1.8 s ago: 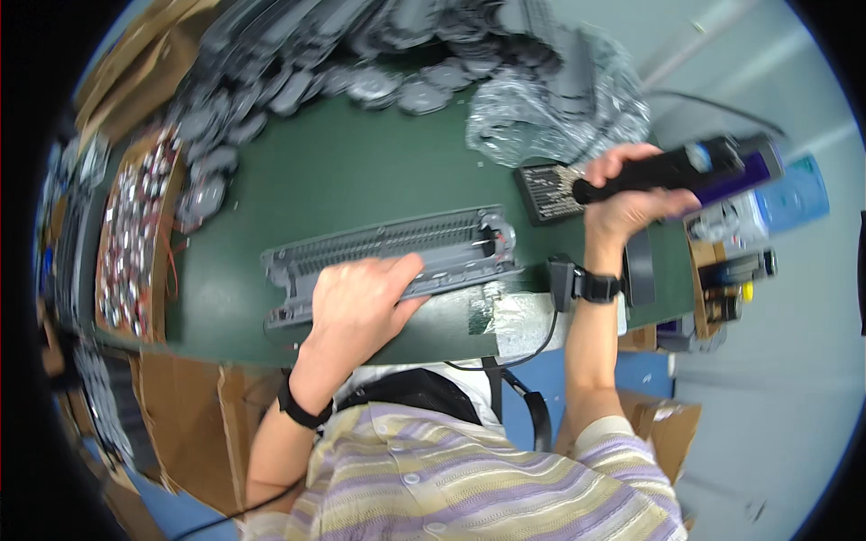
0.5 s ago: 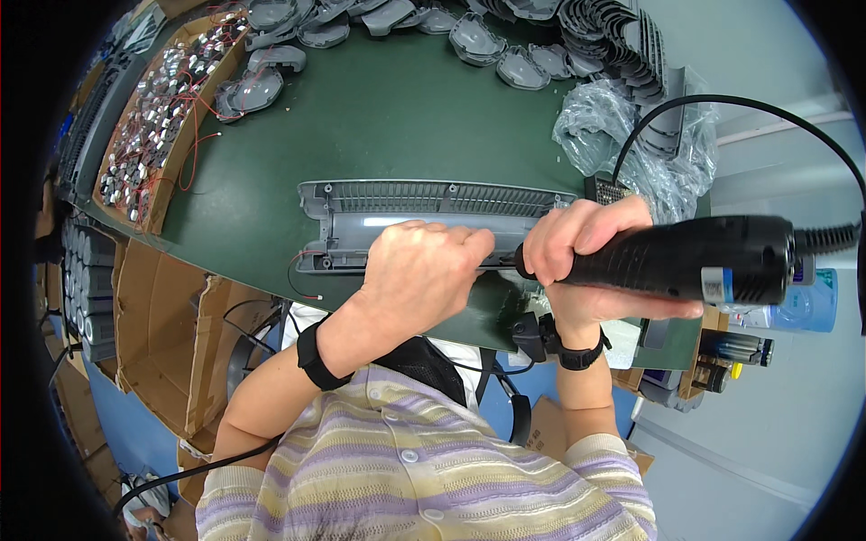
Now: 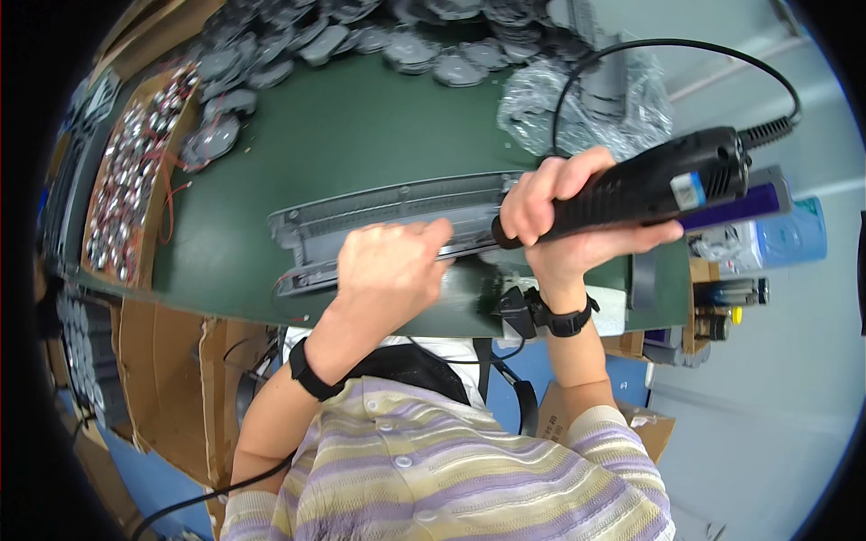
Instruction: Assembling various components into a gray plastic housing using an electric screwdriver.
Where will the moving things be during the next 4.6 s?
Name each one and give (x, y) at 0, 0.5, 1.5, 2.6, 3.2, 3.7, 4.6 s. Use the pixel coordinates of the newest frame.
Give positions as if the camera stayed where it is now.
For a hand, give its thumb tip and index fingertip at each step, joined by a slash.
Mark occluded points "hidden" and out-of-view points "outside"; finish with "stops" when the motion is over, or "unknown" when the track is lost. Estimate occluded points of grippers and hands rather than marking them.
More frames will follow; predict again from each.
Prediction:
gray plastic housing with grille: (403, 227) (408, 232) (401, 229) (404, 231) (400, 230) (385, 234) (501, 198)
black electric screwdriver: (625, 192) (671, 178) (691, 215) (468, 207) (478, 266) (565, 161) (440, 202)
left hand: (441, 264)/(430, 247) (429, 268)/(426, 242) (340, 279)/(328, 256) (397, 287)/(383, 264) (397, 283)/(377, 271) (365, 282)/(339, 261) (344, 168)/(358, 147)
right hand: (695, 243)/(574, 183) (700, 212)/(638, 162) (736, 262)/(678, 178) (636, 225)/(468, 181) (614, 317)/(435, 230) (670, 153)/(559, 137) (618, 146)/(535, 92)

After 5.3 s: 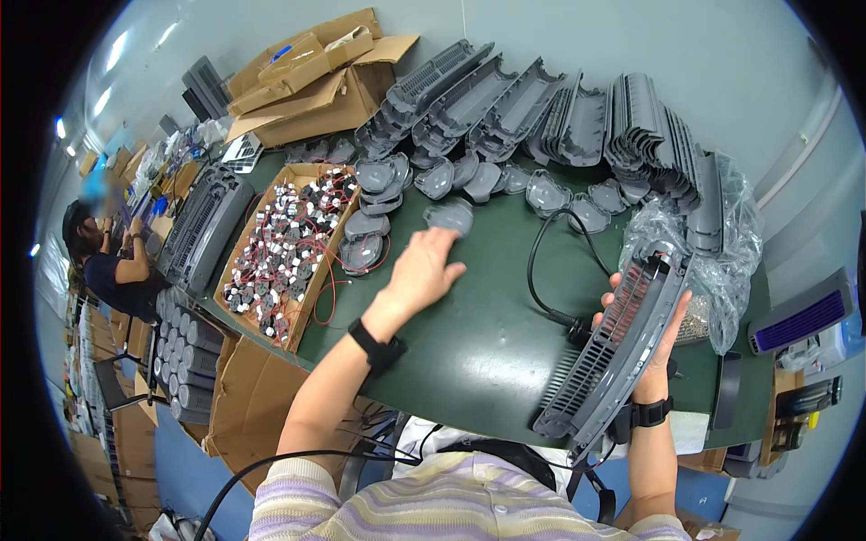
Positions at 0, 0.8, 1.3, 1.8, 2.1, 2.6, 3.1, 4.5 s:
gray plastic housing with grille: (620, 352) (613, 361) (611, 354) (712, 387) (505, 406) (493, 412) (526, 399) (547, 365)
black electric screwdriver: (585, 333) (585, 333) (585, 333) (585, 333) (585, 333) (585, 333) (585, 333) (741, 312)
gray plastic end cap: (449, 218) (435, 342) (458, 345) (437, 357) (428, 379) (427, 399) (433, 386) (432, 356)
left hand: (458, 269)/(455, 235) (431, 356)/(414, 324) (451, 360)/(466, 329) (466, 377)/(454, 328) (443, 402)/(445, 325) (466, 434)/(454, 348) (477, 430)/(435, 340) (473, 397)/(450, 329)
right hand: (691, 290)/(631, 264) (690, 289)/(627, 266) (697, 297)/(640, 261) (763, 416)/(754, 292) (514, 439)/(508, 358) (484, 439)/(473, 364) (477, 418)/(471, 353) (781, 298)/(759, 272)

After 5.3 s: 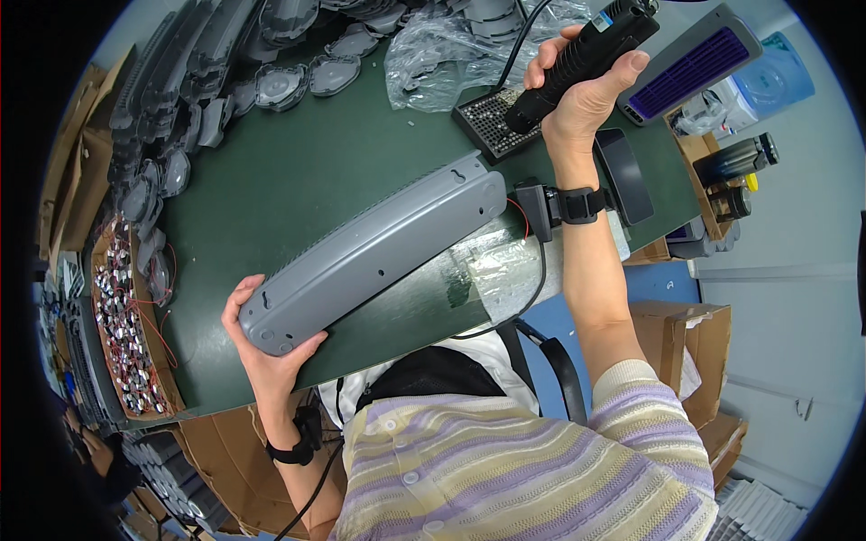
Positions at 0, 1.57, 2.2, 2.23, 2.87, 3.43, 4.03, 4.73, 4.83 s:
gray plastic housing with grille: (376, 253) (391, 261) (386, 281) (385, 282) (384, 296) (264, 309) (288, 349) stops
black electric screwdriver: (582, 62) (651, 120) (326, 184) (322, 187) (304, 204) (644, 78) (607, 81) stops
gray plastic end cap: (250, 325) (298, 331) (322, 331) (321, 331) (326, 328) (174, 392) (393, 328) (374, 313) (373, 313)
left hand: (326, 334)/(248, 287) (361, 331)/(287, 285) (376, 334)/(305, 286) (376, 334)/(305, 286) (379, 336)/(311, 281) (236, 392)/(146, 348) (387, 367)/(412, 298) (376, 345)/(383, 264) (376, 345)/(383, 264)
right hand: (658, 68)/(555, 38) (784, 198)/(690, 54) (477, 215)/(178, 186) (462, 221)/(178, 186) (343, 311)/(197, 228) (739, 96)/(634, 37) (655, 72)/(588, 57) (665, 82)/(591, 59) (661, 81)/(588, 59)

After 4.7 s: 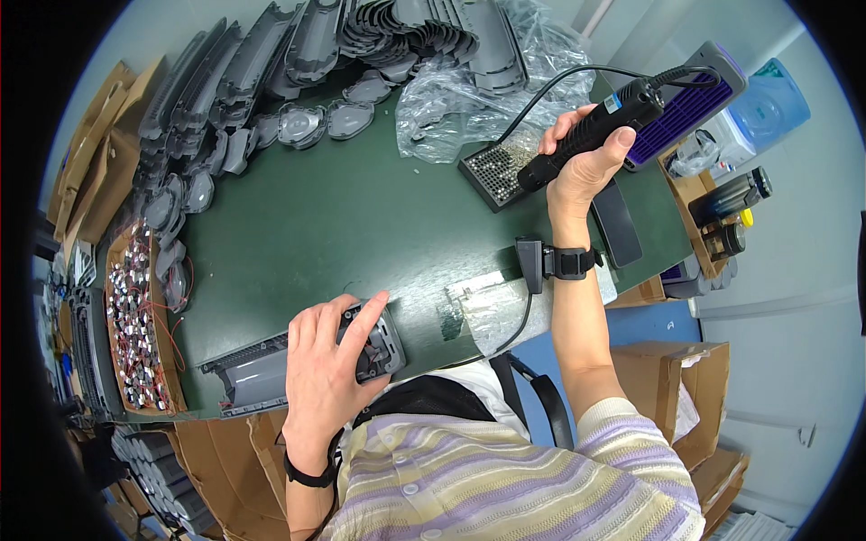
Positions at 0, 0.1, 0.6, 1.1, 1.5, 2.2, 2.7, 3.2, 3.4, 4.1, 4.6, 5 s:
gray plastic housing with grille: (291, 365) (291, 366) (283, 404) (352, 410) (352, 416) (354, 417) (365, 414) (363, 421) (363, 419) (370, 424) (374, 417) (375, 418)
black electric screwdriver: (590, 135) (589, 135) (586, 134) (562, 230) (429, 302) (409, 318) (423, 289) (587, 119) (580, 125) (612, 148) (485, 360) (466, 375)
gray plastic end cap: (375, 339) (374, 340) (318, 377) (377, 400) (367, 407) (367, 408) (375, 404) (384, 410) (385, 408) (387, 411) (380, 401) (381, 403)
left hand: (375, 370)/(385, 296) (375, 369)/(385, 296) (334, 402)/(288, 343) (399, 425)/(355, 385) (397, 426)/(334, 394) (396, 423)/(335, 395) (402, 423)/(353, 392) (408, 431)/(368, 397) (404, 426)/(366, 392) (409, 433)/(372, 397) (403, 425)/(357, 388) (407, 426)/(358, 391)
right hand: (640, 131)/(578, 111) (637, 130)/(575, 111) (635, 127)/(576, 110) (726, 227)/(609, 150) (640, 277)/(412, 222) (601, 308)/(383, 278) (576, 241)/(395, 249) (645, 102)/(585, 93) (624, 103)/(575, 102) (702, 144)/(620, 107) (642, 364)/(508, 316) (623, 373)/(466, 334)

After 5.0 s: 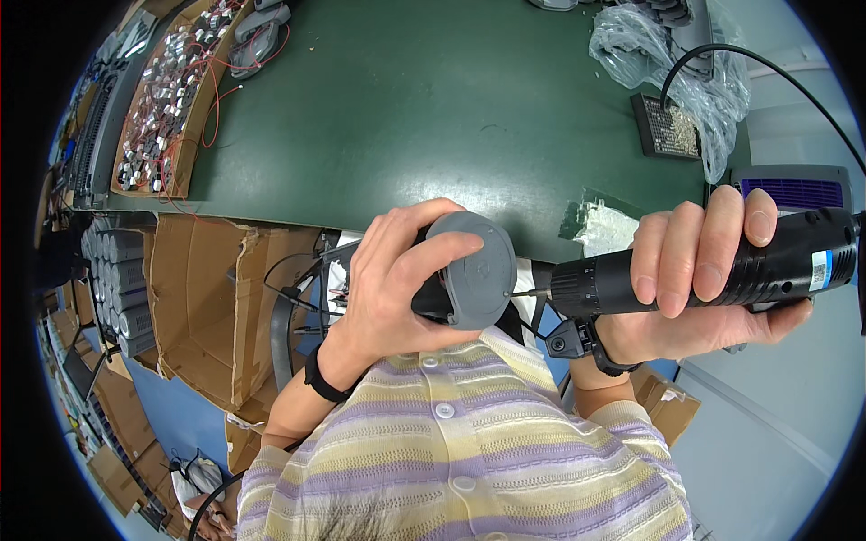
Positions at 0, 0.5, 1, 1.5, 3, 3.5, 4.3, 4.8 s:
gray plastic housing with grille: (428, 287) (429, 293) (426, 290) (371, 255) (78, 283) (110, 126) stops
black electric screwdriver: (701, 268) (693, 284) (683, 295) (689, 147) (588, 138) stops
gray plastic end cap: (475, 269) (474, 274) (471, 271) (363, 244) hidden hidden hidden hidden
left hand: (475, 310)/(475, 239) (477, 315)/(474, 246) (475, 310)/(472, 243) (414, 293)/(326, 199) unknown
right hand: (811, 321)/(764, 227) (800, 346)/(751, 253) (786, 355)/(735, 281) (748, 113)/(678, 93) (512, 189)/(507, 182) (513, 196)/(510, 183) (509, 207)/(509, 197) (528, 206)/(530, 199)

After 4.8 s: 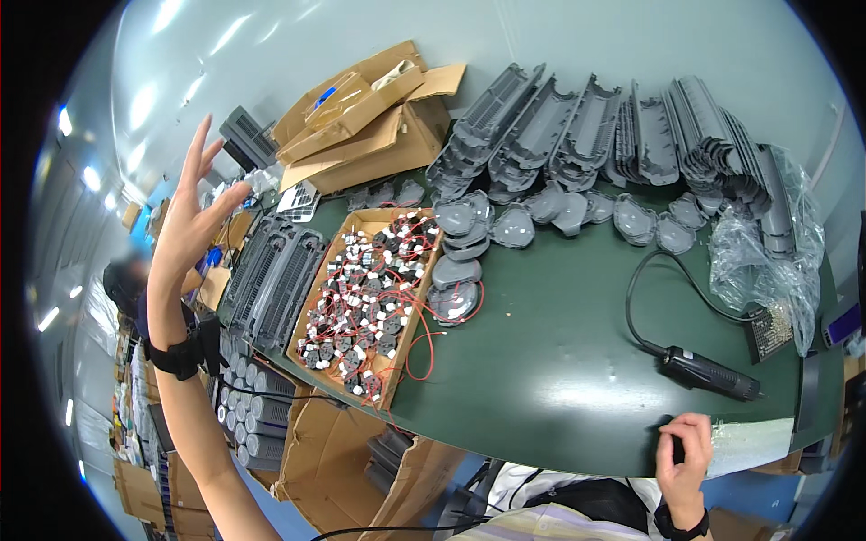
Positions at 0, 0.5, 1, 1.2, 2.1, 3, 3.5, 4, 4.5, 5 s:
gray plastic housing with grille: (490, 115) (487, 99) (446, 126) (425, 224) (553, 364) stops
small socket component with red wires: hidden hidden hidden hidden hidden hidden (242, 320) (228, 354) (239, 317) (246, 318)
left hand: (244, 185)/(212, 121) (485, 133)/(475, 108) (392, 180)/(397, 164) (350, 314)/(352, 300) (302, 338)/(293, 329) (288, 319)/(288, 312) (252, 323)/(237, 315) (243, 360)/(224, 354) (253, 321)/(230, 314) (256, 321)/(232, 307)
right hand: (667, 438)/(669, 434) (683, 442)/(686, 438) (683, 442)/(683, 439) (681, 440)/(681, 437) (696, 411)/(695, 405) (682, 419)/(682, 415) (587, 500)/(583, 489) (551, 511)/(537, 497) outside/(561, 534) (626, 512)/(619, 495)

